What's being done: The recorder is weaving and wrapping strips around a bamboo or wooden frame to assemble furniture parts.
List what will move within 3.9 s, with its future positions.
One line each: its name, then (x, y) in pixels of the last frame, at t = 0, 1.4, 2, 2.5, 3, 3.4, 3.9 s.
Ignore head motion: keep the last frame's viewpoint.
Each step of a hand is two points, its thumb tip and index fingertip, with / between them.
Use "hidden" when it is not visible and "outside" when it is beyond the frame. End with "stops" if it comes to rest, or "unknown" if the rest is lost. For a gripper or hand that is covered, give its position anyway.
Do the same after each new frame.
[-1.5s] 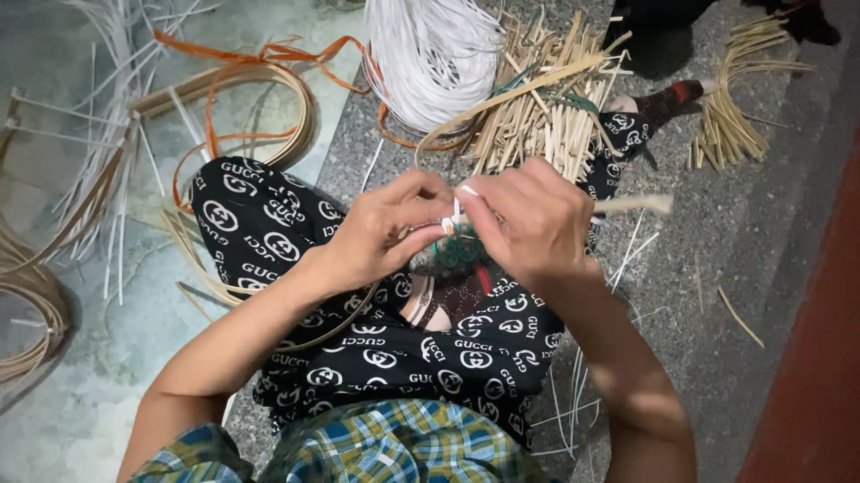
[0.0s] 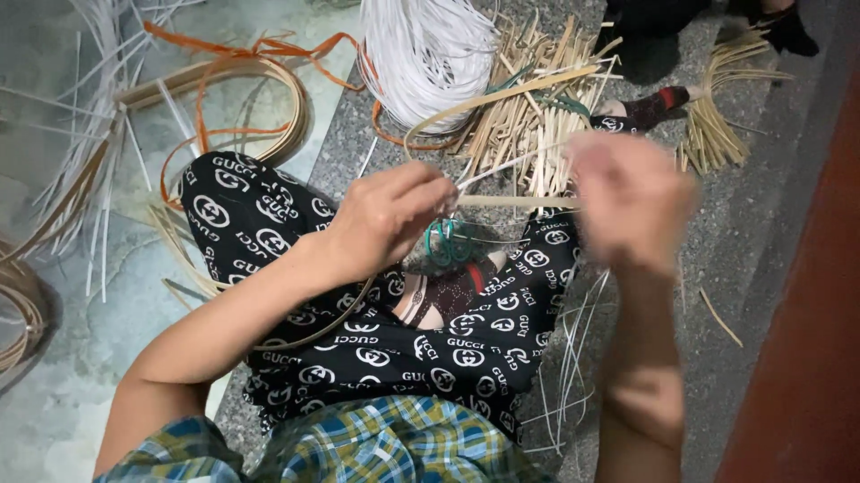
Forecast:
curved bamboo strip frame: (437, 204) (431, 170) (518, 126) (524, 268) (526, 247) (526, 213) (519, 238)
white wrapping strip: (511, 164) (563, 163) (533, 165) (593, 199) (641, 195) (589, 244) (655, 240)
left hand: (440, 213)/(451, 192) (429, 182)/(435, 160) (497, 147)/(526, 114) (506, 260)/(529, 243) (505, 235)/(525, 225) (500, 220)/(523, 203) (484, 239)/(515, 222)
right hand: (593, 158)/(576, 148) (674, 166)/(669, 165) (552, 203)/(528, 190) (687, 127)/(665, 127) (765, 161)/(719, 169) (650, 309)/(641, 303) (647, 274)/(613, 266)

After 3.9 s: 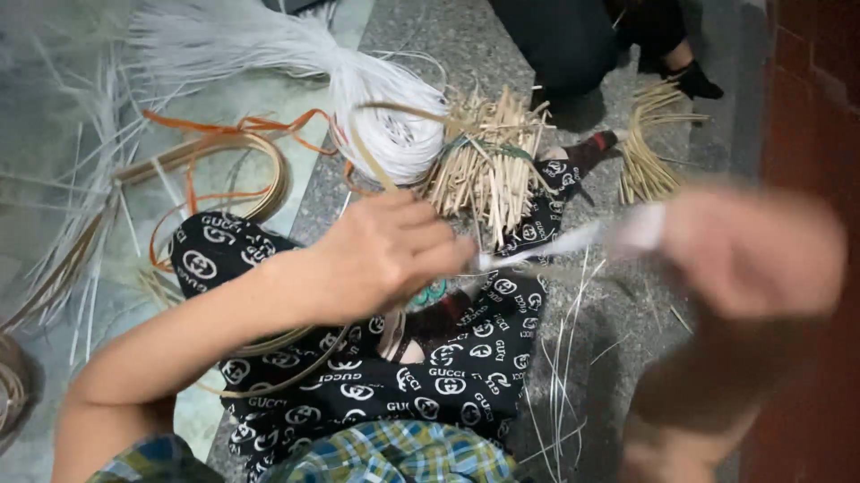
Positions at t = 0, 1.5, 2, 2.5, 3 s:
curved bamboo strip frame: (468, 260) (427, 200) (408, 212) (418, 194) (414, 221)
white wrapping strip: (564, 243) (442, 254) (531, 213) (506, 282) (443, 240)
left hand: (440, 265)/(461, 246) (406, 220)/(429, 192) (396, 225)/(407, 211) (406, 208)/(420, 183) (408, 230)/(412, 213)
right hand: (560, 266)/(543, 272) (446, 308)/(452, 338) (631, 217)/(622, 236) (589, 307)/(584, 293) (461, 251)/(458, 238)

